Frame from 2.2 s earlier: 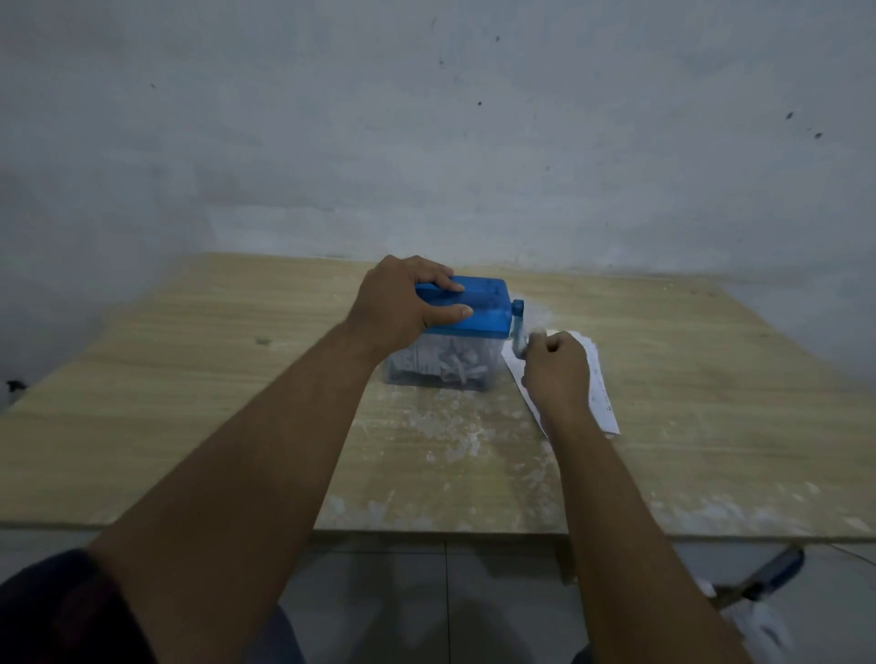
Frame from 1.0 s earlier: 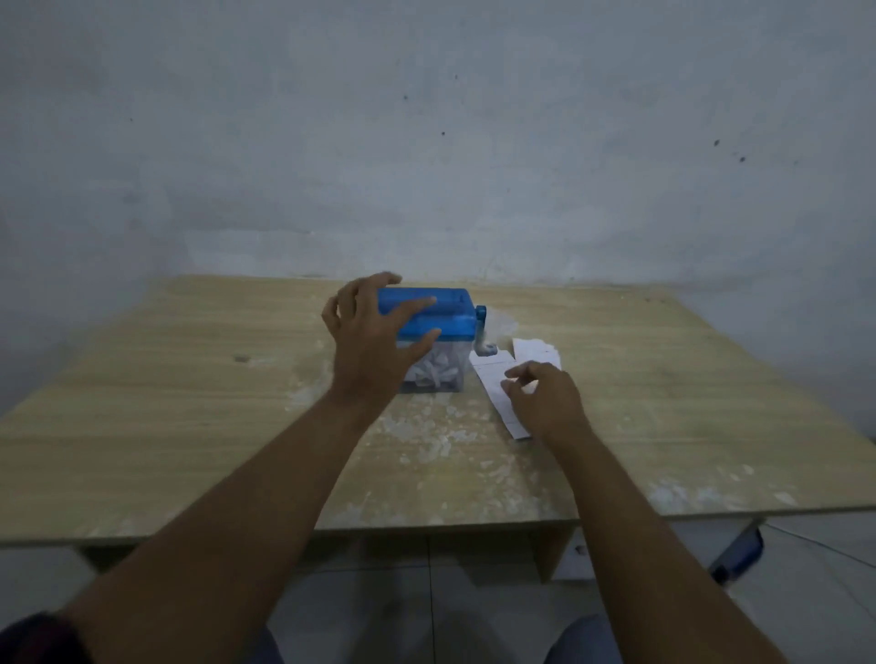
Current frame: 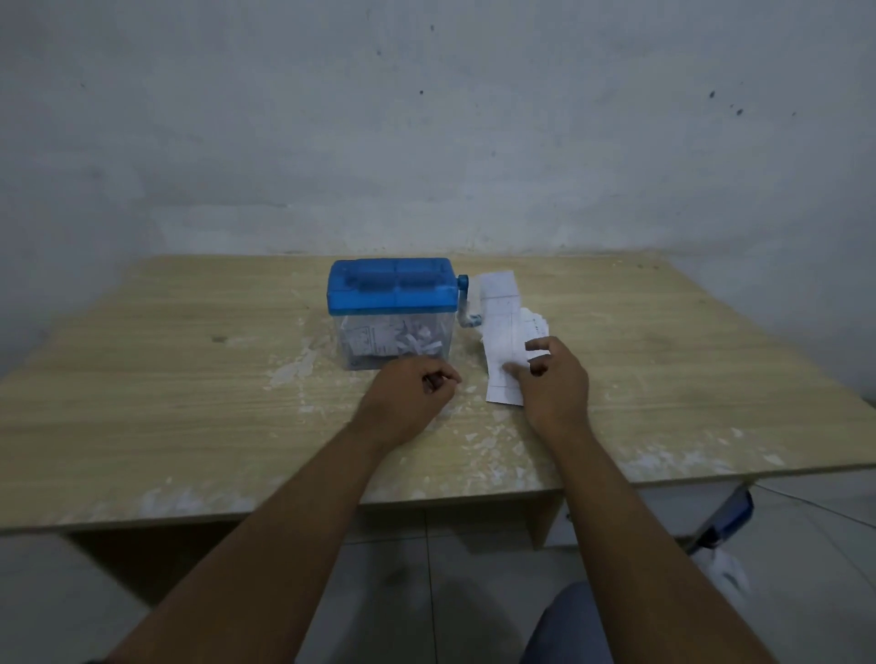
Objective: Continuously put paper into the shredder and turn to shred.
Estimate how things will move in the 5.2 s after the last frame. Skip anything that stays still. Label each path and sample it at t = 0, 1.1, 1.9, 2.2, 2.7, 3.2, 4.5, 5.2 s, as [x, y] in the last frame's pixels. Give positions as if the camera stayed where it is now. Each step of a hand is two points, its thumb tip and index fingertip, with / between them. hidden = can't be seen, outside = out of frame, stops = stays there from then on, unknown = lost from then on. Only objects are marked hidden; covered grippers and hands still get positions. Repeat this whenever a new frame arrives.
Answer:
white paper strip with faint printed lines: [504, 338] [437, 210] [393, 214] [395, 223] [397, 187] [393, 219] [408, 300] [407, 299]
left hand: [454, 382]/[460, 379] [399, 248]/[378, 226] [363, 245]/[374, 232] [373, 253]/[383, 245] [409, 275]/[396, 255] [406, 278]/[391, 258] [392, 284]/[391, 263] [387, 289]/[388, 265]
right hand: [509, 364]/[525, 350] [451, 206]/[452, 204] [404, 207]/[407, 211] [405, 212]/[409, 223] [407, 209]/[408, 223] [479, 310]/[469, 321] [472, 276]/[467, 285] [444, 282]/[421, 239]

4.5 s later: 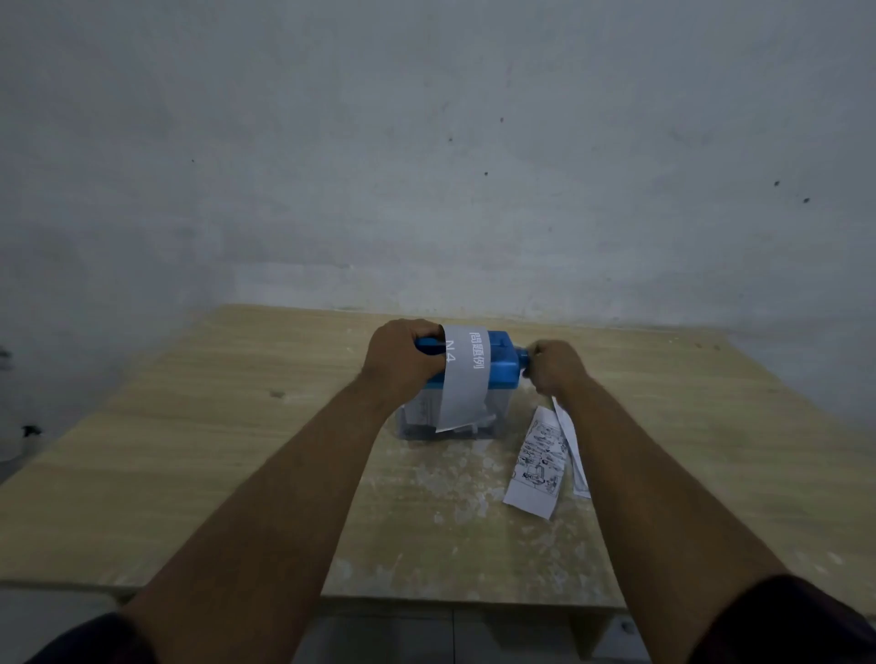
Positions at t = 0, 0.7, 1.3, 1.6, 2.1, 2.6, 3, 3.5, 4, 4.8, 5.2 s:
white paper strip with faint printed lines: [465, 372] [465, 371] [464, 274] [472, 280] [455, 293] [450, 278] [447, 305] [454, 328] [458, 332] stops
left hand: [452, 357]/[452, 336] [446, 361]/[449, 338] [470, 354]/[458, 333] [470, 355]/[457, 326] [469, 354]/[457, 333] [471, 356]/[456, 335] [471, 355]/[454, 335] [470, 353]/[461, 347] [469, 356]/[463, 346] stops
right hand: [529, 351]/[523, 360] [507, 361]/[488, 319] [465, 301]/[483, 281] [467, 339]/[491, 291] [464, 298]/[473, 312] [487, 304]/[485, 314] [536, 395]/[522, 391] [554, 344]/[543, 343] [525, 318]/[525, 337] [550, 319]/[539, 334] [530, 378]/[526, 390]

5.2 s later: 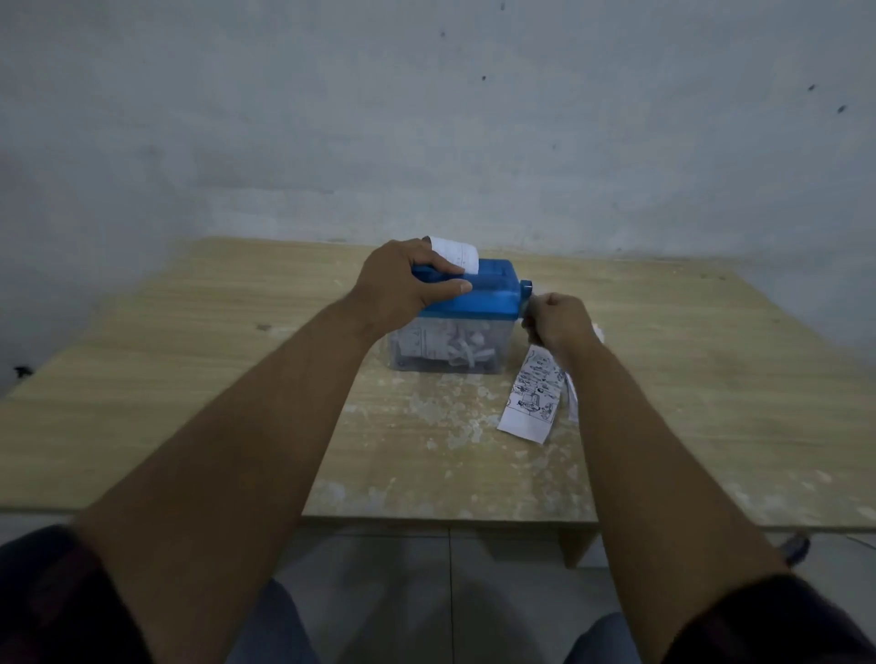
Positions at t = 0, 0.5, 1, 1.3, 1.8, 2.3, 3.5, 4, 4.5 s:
white paper strip with faint printed lines: [454, 253] [457, 249] [458, 239] [461, 239] [464, 225] [468, 231] [473, 247] [473, 252] [473, 258]
right hand: [528, 307]/[524, 320] [562, 251]/[546, 262] [529, 292]/[524, 299] [553, 310]/[539, 328] [555, 229]/[546, 250] [523, 309]/[526, 316] [538, 250]/[538, 264] [546, 321]/[541, 339] [543, 223]/[548, 247]

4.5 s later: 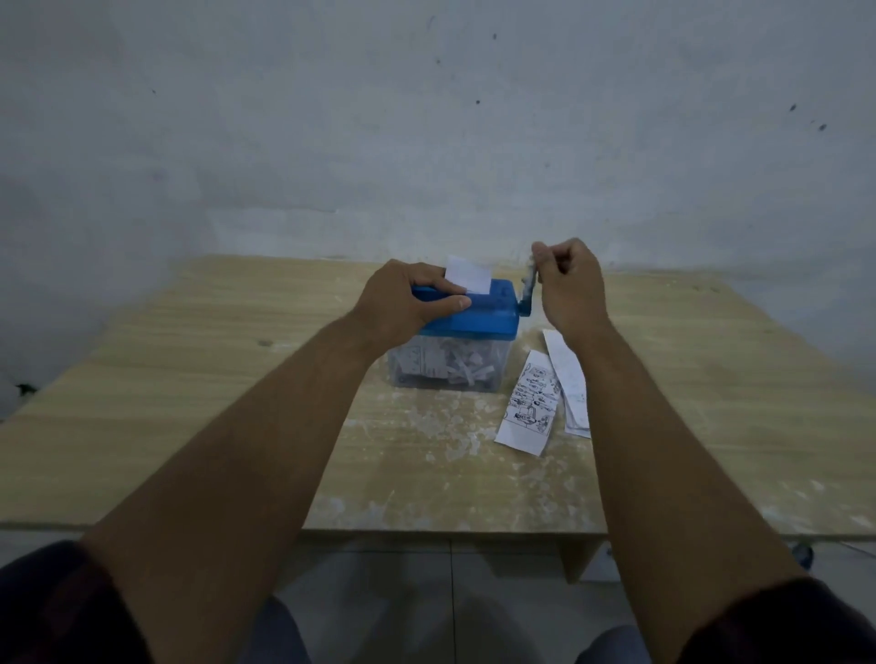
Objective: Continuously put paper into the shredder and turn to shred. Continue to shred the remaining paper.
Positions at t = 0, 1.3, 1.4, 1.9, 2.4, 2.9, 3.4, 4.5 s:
left hand: [466, 297]/[465, 290] [465, 303]/[464, 292] [466, 302]/[465, 292] [467, 303]/[465, 292] [466, 302]/[465, 292] [461, 308]/[455, 299] [507, 415]/[501, 392] [536, 429]/[500, 411]
right hand: [535, 241]/[540, 264] [554, 255]/[555, 271] [545, 253]/[548, 268] [547, 334]/[547, 356] [530, 302]/[532, 318] [542, 364]/[548, 362] [522, 411]/[531, 406] [554, 414]/[542, 391]

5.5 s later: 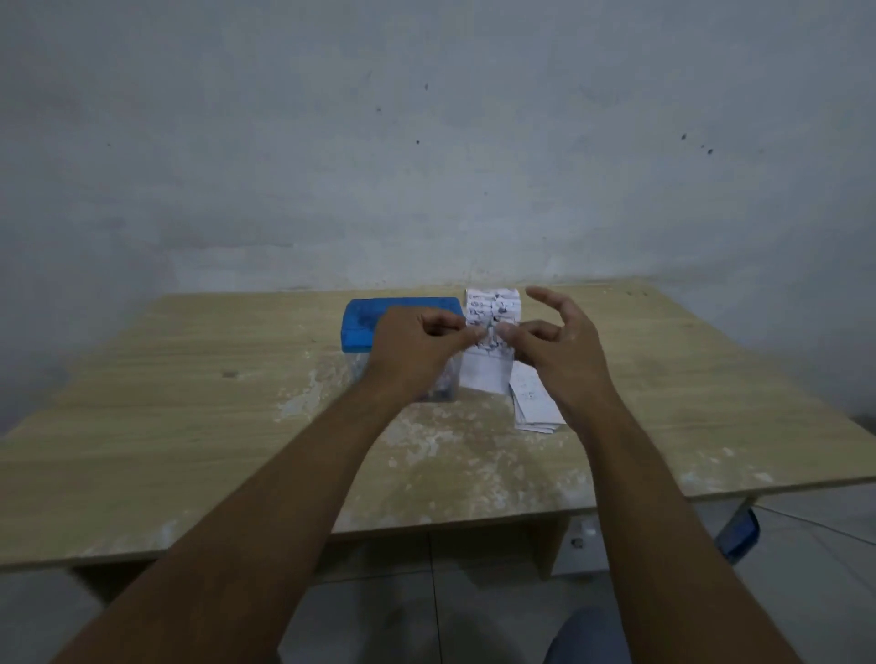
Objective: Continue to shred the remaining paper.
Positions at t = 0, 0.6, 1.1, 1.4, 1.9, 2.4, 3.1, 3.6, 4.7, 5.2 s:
white paper strip with black scribbles: [490, 338] [421, 198] [387, 237] [389, 261] [387, 270] [394, 293] stops
left hand: [478, 333]/[466, 329] [390, 276]/[396, 262] [374, 294]/[383, 285] [379, 309]/[387, 301] [416, 315]/[408, 300] [414, 316]/[408, 303] [412, 316]/[410, 308] [414, 318]/[410, 311] [412, 320]/[408, 319] [413, 320]/[406, 320]
right hand: [500, 327]/[527, 297] [425, 269]/[415, 218] [401, 273]/[387, 245] [409, 284]/[392, 258] [421, 281]/[410, 257] [499, 344]/[492, 366] [489, 268]/[485, 285] [485, 341]/[480, 355] [480, 328]/[476, 340] [492, 333]/[489, 345]

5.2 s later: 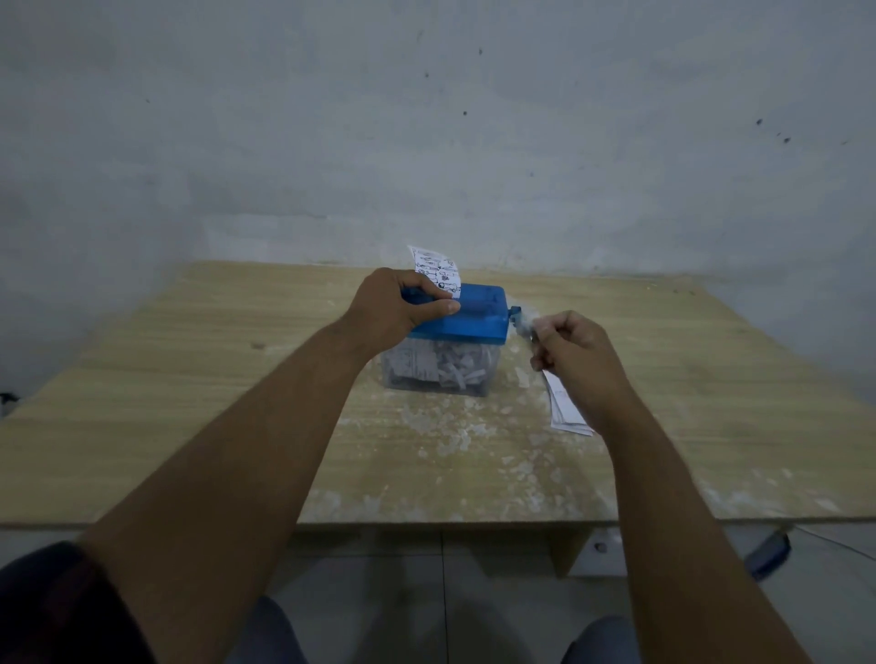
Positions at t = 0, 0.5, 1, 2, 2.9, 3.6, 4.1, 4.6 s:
white paper strip with black scribbles: [438, 271] [439, 262] [445, 257] [451, 263] [453, 264] [458, 272] [460, 277] [462, 285]
right hand: [538, 325]/[534, 338] [533, 266]/[529, 274] [525, 345]/[525, 358] [523, 254]/[525, 272] [544, 264]/[536, 281] [533, 338]/[528, 363] [542, 250]/[536, 274] [535, 340]/[528, 367]

